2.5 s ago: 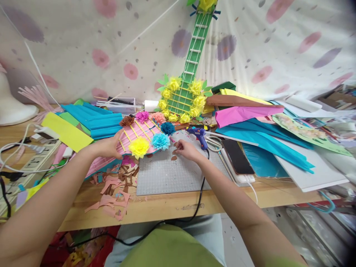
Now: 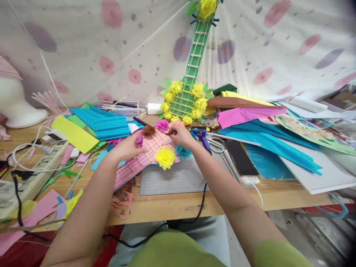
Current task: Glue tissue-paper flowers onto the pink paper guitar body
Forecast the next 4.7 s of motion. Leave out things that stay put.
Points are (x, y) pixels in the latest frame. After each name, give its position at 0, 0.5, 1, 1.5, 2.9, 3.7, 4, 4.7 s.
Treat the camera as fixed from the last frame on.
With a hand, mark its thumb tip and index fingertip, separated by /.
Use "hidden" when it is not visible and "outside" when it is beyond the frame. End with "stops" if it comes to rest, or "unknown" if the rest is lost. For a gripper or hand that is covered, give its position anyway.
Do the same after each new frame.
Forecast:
pink paper guitar with flowers: (153, 149) (156, 144) (156, 145) (159, 145) (165, 145) stops
left hand: (148, 150)/(143, 131) (147, 126)/(146, 127) (146, 123)/(145, 127) (155, 129)/(154, 125) (170, 134)/(164, 129) (160, 134)/(156, 129) (164, 133)/(160, 127) (170, 137)/(165, 130)
right hand: (171, 136)/(169, 136) (176, 133)/(175, 132) (177, 132)/(174, 132) (171, 135)/(170, 136) (171, 134)/(171, 133) (169, 136)/(168, 134) (169, 132)/(168, 129) (176, 133)/(170, 132)

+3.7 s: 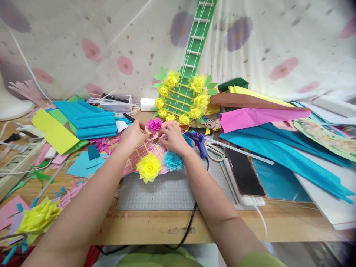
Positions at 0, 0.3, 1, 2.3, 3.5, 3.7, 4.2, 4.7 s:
left hand: (148, 136)/(144, 130) (152, 136)/(148, 129) (159, 141)/(154, 132) (159, 139)/(151, 131) (156, 137)/(149, 130) (156, 137)/(149, 129) (157, 138)/(151, 129) (155, 136)/(146, 128)
right hand: (159, 139)/(158, 137) (158, 135)/(158, 132) (167, 137)/(160, 134) (161, 138)/(158, 135) (158, 137)/(158, 136) (158, 135)/(157, 135) (159, 136)/(158, 129) (163, 136)/(160, 134)

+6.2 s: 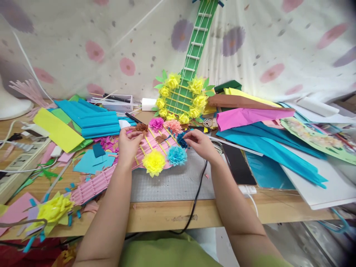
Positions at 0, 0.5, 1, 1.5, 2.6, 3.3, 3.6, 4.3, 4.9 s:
blue hot glue gun: (198, 133) (198, 137) (191, 125) (167, 134) (166, 132) (211, 126) (200, 136) (195, 136) (195, 136)
small brown paper leaf: (135, 134) (139, 136) (138, 139) (137, 140) (137, 140) (125, 142) (125, 141) (127, 142) (128, 137)
left hand: (143, 134)/(134, 129) (149, 137)/(139, 132) (148, 140)/(137, 134) (145, 141)/(134, 135) (147, 141)/(135, 135) (136, 140)/(124, 138) (136, 140)/(124, 137) (135, 140)/(122, 139) (133, 136)/(120, 138)
right hand: (186, 141)/(184, 141) (193, 142)/(197, 141) (187, 130)/(187, 135) (163, 140)/(165, 139) (162, 140)/(163, 139) (204, 128)/(204, 134) (194, 138)/(199, 142) (162, 147)/(170, 147) (131, 133)/(135, 134)

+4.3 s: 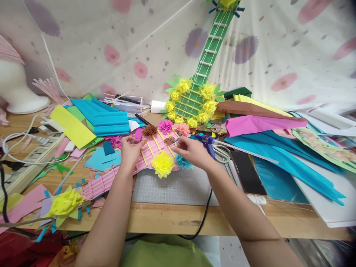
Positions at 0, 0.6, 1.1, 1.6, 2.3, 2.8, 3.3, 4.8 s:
small brown paper leaf: (137, 142) (139, 137) (153, 132) (152, 128) (151, 128) (151, 131) (153, 131) hidden
left hand: (145, 140)/(132, 138) (143, 136)/(131, 137) (153, 137)/(149, 126) (152, 131)/(150, 122) (151, 132)/(149, 123) (152, 136)/(151, 126) (150, 135)/(152, 124) (173, 138)/(178, 135)
right hand: (172, 149)/(180, 150) (142, 133)/(147, 134) (162, 137)/(166, 133) (154, 140)/(155, 136) (153, 140)/(155, 138) (154, 133)/(156, 135) (154, 135)/(155, 133) (186, 141)/(186, 137)

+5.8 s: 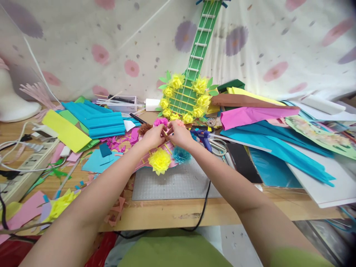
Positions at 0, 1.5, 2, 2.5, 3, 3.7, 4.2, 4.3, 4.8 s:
blue hot glue gun: (202, 138) (202, 138) (202, 138) (203, 135) (187, 128) (178, 128) (178, 127) (177, 127) (211, 124)
small brown paper leaf: (166, 133) (167, 130) (158, 130) (152, 132) (149, 136) (148, 136) (149, 136) (149, 136) (143, 135)
left hand: (164, 138)/(166, 132) (167, 133)/(166, 131) (163, 131)/(161, 129) (161, 131)/(159, 132) (158, 134)/(152, 133) (156, 134)/(149, 133) (157, 136)/(150, 134) (157, 136)/(150, 134) (151, 133)/(144, 132)
right hand: (169, 136)/(167, 129) (167, 132)/(170, 128) (202, 152)/(205, 152) (198, 138)/(201, 139) (184, 133)/(187, 137) (174, 135)/(177, 137) (173, 134)/(177, 135) (173, 134)/(177, 135) (203, 126)/(205, 130)

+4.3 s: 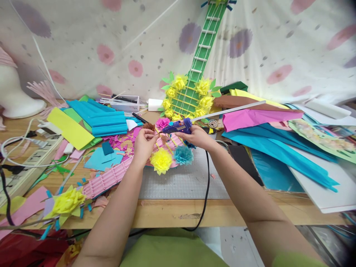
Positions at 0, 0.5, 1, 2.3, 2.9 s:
blue hot glue gun: (180, 128) (213, 125) (204, 139) stops
small brown paper leaf: (151, 136) (145, 134) (141, 135) (138, 136) (143, 131)
left hand: (159, 135)/(153, 133) (153, 133)/(147, 131) (151, 132)/(144, 131) (144, 134)/(138, 133) (140, 135)/(131, 129)
right hand: (175, 134)/(179, 135) (205, 127)/(207, 131) (216, 148)/(221, 140) (151, 132)/(155, 128) (140, 133)/(150, 128)

